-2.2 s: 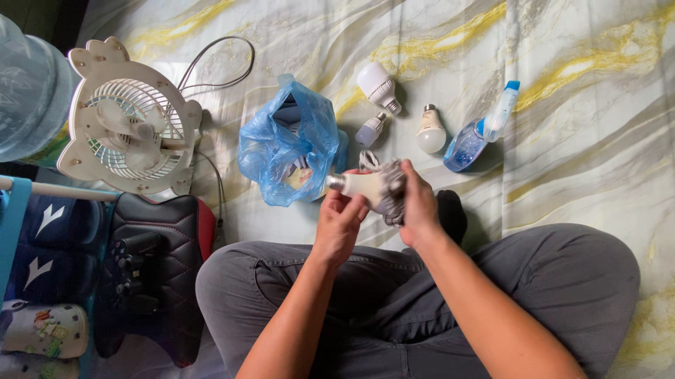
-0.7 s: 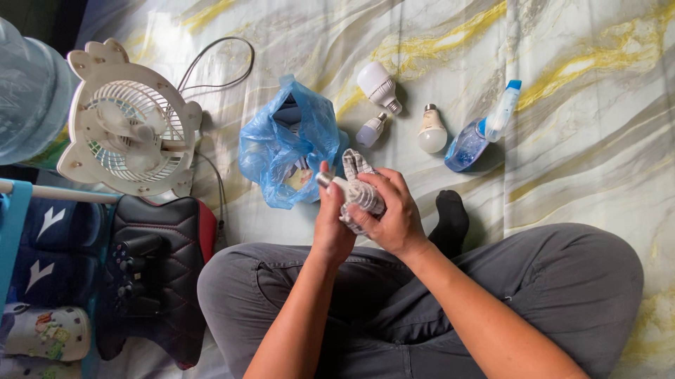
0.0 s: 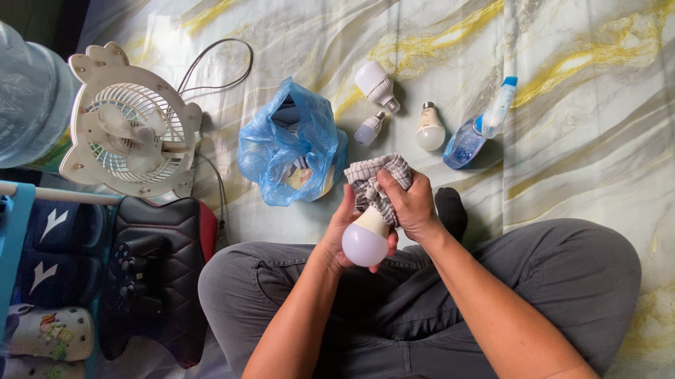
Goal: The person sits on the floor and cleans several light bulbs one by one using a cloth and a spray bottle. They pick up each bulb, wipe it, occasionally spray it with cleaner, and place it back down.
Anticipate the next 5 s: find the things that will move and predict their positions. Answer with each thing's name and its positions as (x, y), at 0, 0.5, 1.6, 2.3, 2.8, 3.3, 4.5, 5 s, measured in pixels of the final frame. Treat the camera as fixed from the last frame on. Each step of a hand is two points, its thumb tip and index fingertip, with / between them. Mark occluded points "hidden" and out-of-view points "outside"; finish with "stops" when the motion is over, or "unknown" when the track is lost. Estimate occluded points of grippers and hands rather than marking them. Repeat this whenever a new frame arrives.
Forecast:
white LED bulb: (367, 237) (341, 188) (324, 179) (336, 179) (338, 184) (334, 189) (372, 225) (377, 226)
checkered cloth: (378, 181) (380, 190) (367, 197) (353, 193) (353, 196) (419, 162) (385, 182) (388, 178)
left hand: (343, 186)/(397, 221) (312, 177)/(330, 169) (298, 177)/(304, 152) (346, 186)/(348, 167) (322, 183)/(353, 175) (315, 180)/(345, 172) (347, 188)/(383, 194) (347, 186)/(404, 201)
right hand: (383, 174)/(377, 176) (389, 165)/(395, 156) (362, 182)/(369, 158) (355, 186)/(365, 162) (351, 195)/(372, 173) (442, 146)/(420, 143) (386, 172)/(380, 176) (392, 167)/(383, 169)

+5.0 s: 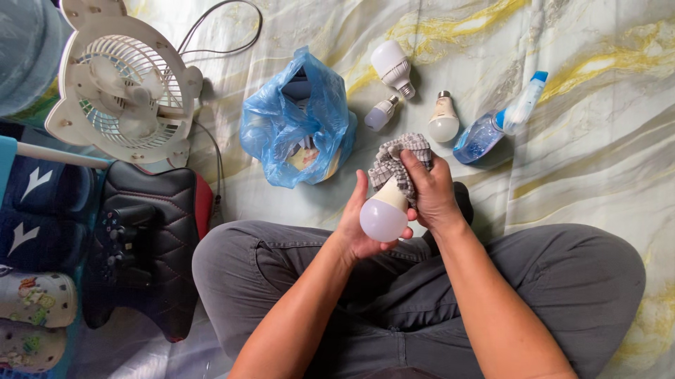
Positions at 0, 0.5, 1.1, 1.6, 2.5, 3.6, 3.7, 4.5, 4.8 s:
white LED bulb: (385, 213) (381, 192) (407, 129) (421, 130) stops
checkered cloth: (400, 163) (402, 159) (430, 169) (417, 175) (394, 180) (392, 163) (413, 148) (388, 178) (398, 170)
blue plastic bag: (298, 120) (298, 120) (298, 120) (295, 120) (282, 126) (302, 124) stops
left hand: (355, 168)/(414, 189) (359, 161)/(392, 178) (415, 149)/(389, 127) (319, 150)/(315, 149) (265, 140)/(248, 126) (391, 205)/(383, 175) (388, 201)/(389, 176) (380, 200)/(377, 167) (386, 203)/(385, 171)
right hand: (406, 152)/(395, 153) (408, 156)/(419, 146) (441, 160)/(439, 159) (429, 162)/(427, 158) (397, 166)/(397, 159) (392, 166)/(416, 149) (413, 149)/(424, 137) (396, 174)/(392, 154) (399, 167)/(399, 153)

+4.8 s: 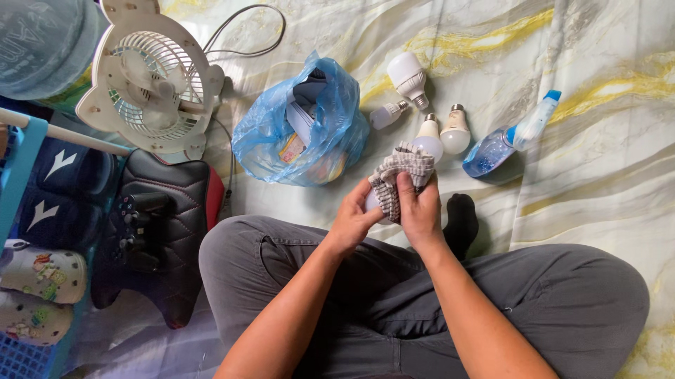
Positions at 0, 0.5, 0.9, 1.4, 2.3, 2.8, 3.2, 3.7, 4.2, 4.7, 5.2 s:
white LED bulb: (377, 202) (394, 219) (386, 218) (369, 176) (366, 175) (385, 179) (369, 178) (380, 230) (392, 210) (370, 189) (367, 185)
checkered cloth: (401, 176) (408, 179) (403, 178) (398, 176) (388, 188) (427, 170) (385, 202) (395, 200) (419, 184) (401, 199) (401, 199)
left hand: (387, 207)/(389, 176) (385, 197)/(385, 193) (381, 189)/(379, 175) (365, 179)/(374, 169) (374, 186)/(372, 168) (359, 172)/(389, 168) (341, 174)/(369, 156) (362, 179)/(370, 165) (413, 222)/(400, 180) (349, 175)/(373, 181) (343, 173)/(377, 180)
right hand: (402, 172)/(404, 159) (403, 175)/(412, 165) (402, 172)/(401, 164) (401, 173)/(400, 166) (380, 192)/(406, 168) (451, 162)/(429, 154) (372, 202)/(390, 171) (387, 195)/(385, 188) (420, 168)/(417, 172) (433, 172)/(465, 162) (496, 130)/(536, 120)

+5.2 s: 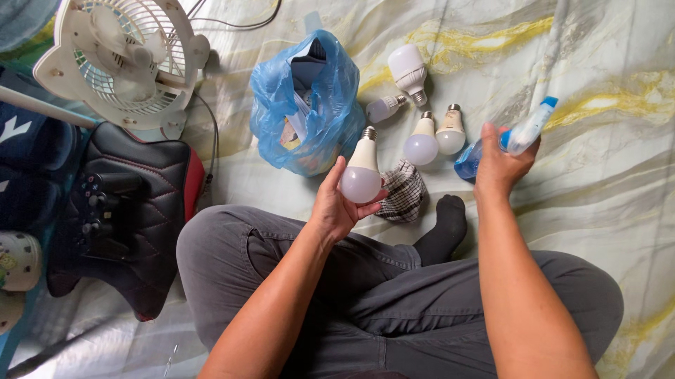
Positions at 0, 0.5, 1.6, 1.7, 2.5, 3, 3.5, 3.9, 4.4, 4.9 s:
white LED bulb: (362, 172) (361, 165) (401, 193) (401, 193) (358, 175) (351, 174) (354, 173) (356, 175) (359, 175) (371, 183)
checkered cloth: (402, 193) (402, 193) (402, 193) (402, 193) (402, 193) (402, 193) (402, 193) (402, 193) (402, 193) (393, 176)
blue spray bottle: (502, 142) (437, 175) (437, 210) (438, 210) (466, 197) (454, 170) (524, 143) (521, 149) (515, 139) (515, 139)
left hand: (338, 157)/(371, 167) (338, 158)/(363, 160) (386, 172)/(392, 182) (388, 173)/(392, 182) (332, 160)/(368, 170) (324, 160)/(362, 167) (329, 160)/(363, 165) (331, 160)/(365, 169) (337, 161)/(363, 169) (360, 169)/(362, 163)
right hand: (490, 125)/(528, 119) (420, 185)/(417, 166) (432, 220)/(428, 204) (432, 222)/(430, 206) (430, 214)/(434, 202) (456, 186)/(454, 159) (516, 130)/(541, 125) (507, 144)/(539, 137) (431, 183)/(434, 184) (386, 181)/(397, 174)

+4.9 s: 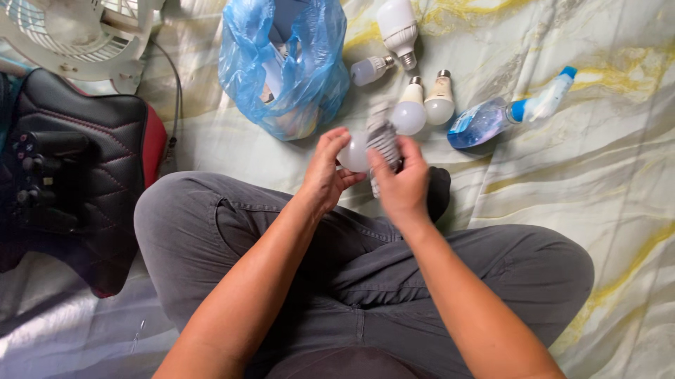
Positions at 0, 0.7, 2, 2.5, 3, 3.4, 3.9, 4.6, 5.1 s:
white LED bulb: (355, 152) (368, 152) (369, 144) (365, 135) (365, 148) (346, 150) (360, 145) (365, 178) (379, 160)
checkered cloth: (382, 145) (385, 116) (401, 114) (407, 106) (389, 113) (366, 121) (397, 114) (397, 121) (423, 118)
left hand: (343, 136)/(344, 129) (370, 160)/(373, 145) (360, 147)/(337, 108) (352, 142)/(348, 117) (364, 150)/(363, 122) (335, 132)/(353, 124) (347, 139)/(352, 131) (352, 141)/(367, 150) (347, 131)/(370, 138)
right hand: (374, 151)/(384, 143) (402, 122)/(400, 113) (418, 128)/(406, 115) (403, 130)/(409, 112) (406, 127)/(392, 120) (370, 144)/(371, 126) (391, 134)/(387, 120) (368, 151)/(376, 125) (406, 129)/(413, 105)

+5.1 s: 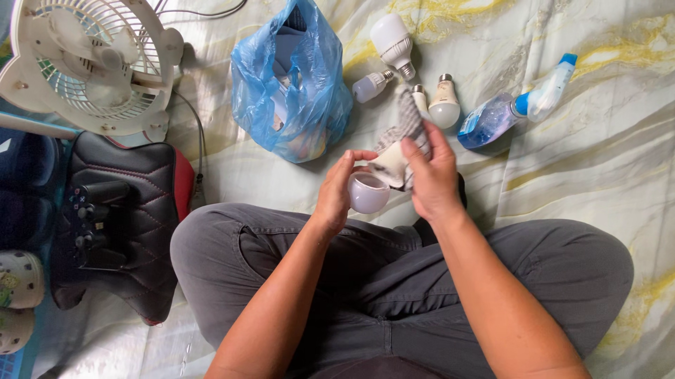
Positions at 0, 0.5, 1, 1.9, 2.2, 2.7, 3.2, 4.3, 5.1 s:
white LED bulb: (384, 175) (400, 165) (400, 162) (388, 163) (378, 168) (366, 173) (359, 177) (368, 180) (371, 167)
checkered cloth: (407, 131) (415, 126) (415, 125) (430, 129) (417, 123) (400, 125) (385, 133) (379, 125) (419, 127)
left hand: (347, 152)/(373, 155) (348, 162)/(368, 136) (352, 158)/(354, 143) (346, 151)/(362, 143) (352, 153)/(370, 145) (351, 157)/(361, 148) (360, 159)/(358, 157) (354, 160)/(373, 156) (358, 156)/(367, 155)
right hand: (404, 141)/(409, 117) (427, 132)/(416, 116) (426, 132)/(408, 126) (419, 135)/(432, 111) (401, 144)/(419, 119) (385, 151)/(399, 123) (377, 156)/(385, 132) (376, 163)/(391, 129) (440, 136)/(445, 119)

